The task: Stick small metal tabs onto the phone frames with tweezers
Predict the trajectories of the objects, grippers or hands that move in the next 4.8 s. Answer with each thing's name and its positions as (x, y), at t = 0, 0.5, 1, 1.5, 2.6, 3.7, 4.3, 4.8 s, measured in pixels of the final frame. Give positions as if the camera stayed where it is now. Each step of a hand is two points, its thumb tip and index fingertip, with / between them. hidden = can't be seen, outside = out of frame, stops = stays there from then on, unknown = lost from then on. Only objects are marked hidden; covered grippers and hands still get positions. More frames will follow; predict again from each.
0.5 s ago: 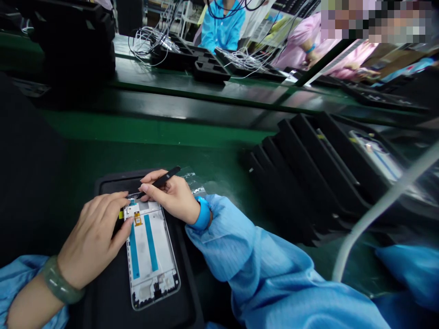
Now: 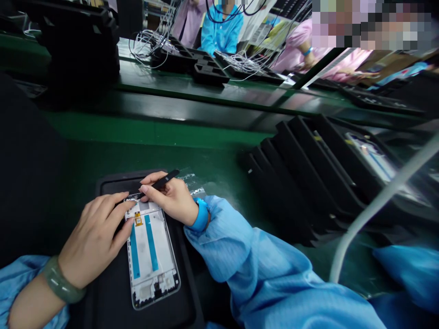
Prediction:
black tweezers: (159, 184) (157, 185) (161, 170) (156, 179) (151, 180) (152, 182) (147, 184) (154, 176)
right hand: (141, 188)/(142, 182) (141, 190)/(141, 183) (141, 176)/(144, 167) (143, 189)/(138, 178) (140, 187)/(132, 178) (140, 187)/(136, 181) (136, 188)/(127, 179) (140, 184)/(135, 172)

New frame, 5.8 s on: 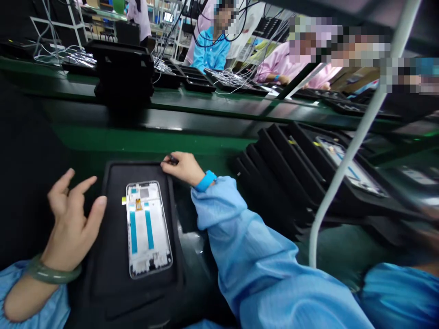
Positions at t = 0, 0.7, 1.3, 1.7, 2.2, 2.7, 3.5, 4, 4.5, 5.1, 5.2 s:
black tweezers: (171, 162) (188, 159) (225, 191) (219, 162) hidden hidden (185, 180) (206, 201) (207, 183) (203, 189) (203, 189)
sheet of metal tabs: hidden hidden hidden hidden hidden hidden (135, 192) (140, 187) (180, 180) stops
clear plastic backing strip: (192, 238) (192, 238) (223, 175) (235, 157) hidden hidden (227, 164) stops
left hand: (104, 201)/(96, 179) (109, 204)/(104, 186) (115, 208)/(110, 190) (116, 204)/(113, 186) (117, 196)/(113, 181) (111, 195)/(109, 178) (160, 199)/(142, 162) (138, 165)/(143, 161) (172, 217)/(163, 179) (169, 212)/(172, 191) (168, 211)/(172, 191)
right hand: (164, 163)/(166, 163) (182, 171)/(190, 164) (224, 192)/(223, 183) (218, 164)/(218, 150) unknown

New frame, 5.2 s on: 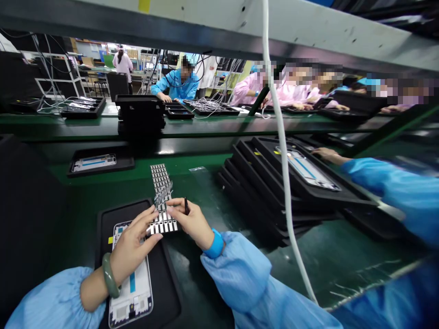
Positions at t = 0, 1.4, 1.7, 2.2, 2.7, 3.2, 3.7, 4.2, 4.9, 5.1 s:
black tweezers: (187, 207) (219, 214) (218, 214) (222, 214) (218, 214) (225, 218) (227, 218) (225, 220) (227, 218) (219, 218)
left hand: (157, 233)/(159, 213) (205, 247)/(205, 226) (210, 247)/(208, 226) (212, 248)/(212, 224) (210, 244)/(212, 222) stops
right hand: (167, 208)/(165, 203) (213, 215)/(214, 214) (214, 215)/(214, 215) (216, 214)/(215, 216) (214, 216)/(213, 216) stops

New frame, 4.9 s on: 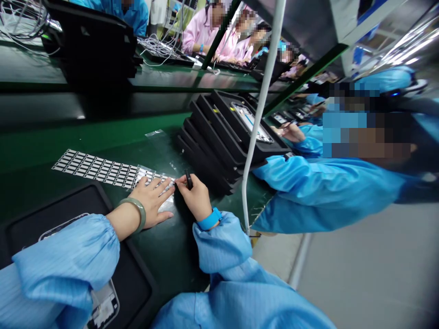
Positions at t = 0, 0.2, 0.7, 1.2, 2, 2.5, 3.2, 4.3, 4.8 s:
black tweezers: (189, 181) (182, 183) (185, 185) (178, 190) (176, 190) (182, 186) (179, 193) (187, 195) (182, 196)
right hand: (180, 182)/(178, 183) (178, 185)/(175, 184) (178, 186)/(177, 185) (177, 189)/(173, 189) (176, 191)/(172, 190) (176, 187)/(174, 188) (176, 192)/(174, 194) (179, 195)/(177, 195) (175, 197)/(172, 198)

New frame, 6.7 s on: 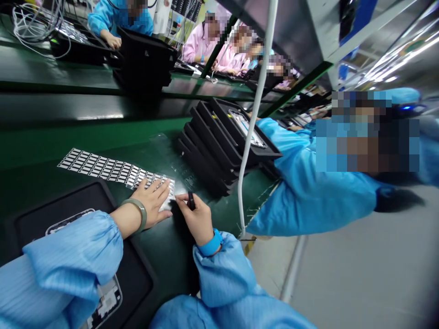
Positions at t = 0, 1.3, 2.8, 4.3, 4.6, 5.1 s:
black tweezers: (191, 200) (179, 201) (191, 187) (172, 210) (163, 198) (97, 212)
sheet of metal tabs: (117, 172) (116, 172) (140, 173) (134, 178) stops
small metal tab: hidden hidden hidden (133, 234) (129, 214) (59, 242)
left hand: (171, 211)/(172, 191) (170, 211)/(171, 190) (165, 208)/(176, 205) (140, 234)/(131, 250) (88, 247)/(82, 221) (71, 274)/(64, 255)
right hand: (180, 200)/(177, 199) (174, 201)/(172, 201) (184, 184)/(185, 188) (149, 213)/(150, 212) (151, 196)/(147, 196) (77, 222)/(91, 207)

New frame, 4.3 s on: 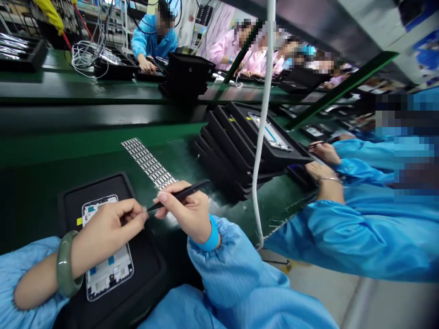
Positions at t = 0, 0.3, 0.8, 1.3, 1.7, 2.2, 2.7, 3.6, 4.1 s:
black tweezers: (178, 195) (172, 185) (119, 193) (117, 200) stops
small metal tab: (145, 211) (143, 194) (91, 211) (89, 216) stops
left hand: (151, 213)/(143, 227) (111, 221)/(107, 201) (96, 242)/(92, 226) (92, 240)/(93, 227) (92, 240)/(93, 227) (92, 239)/(100, 221) (93, 239)/(96, 224) (93, 240)/(96, 227) (94, 239)/(100, 220)
right hand: (158, 194)/(160, 195) (162, 181)/(159, 183) (104, 198)/(115, 190) (102, 206)/(112, 201) stops

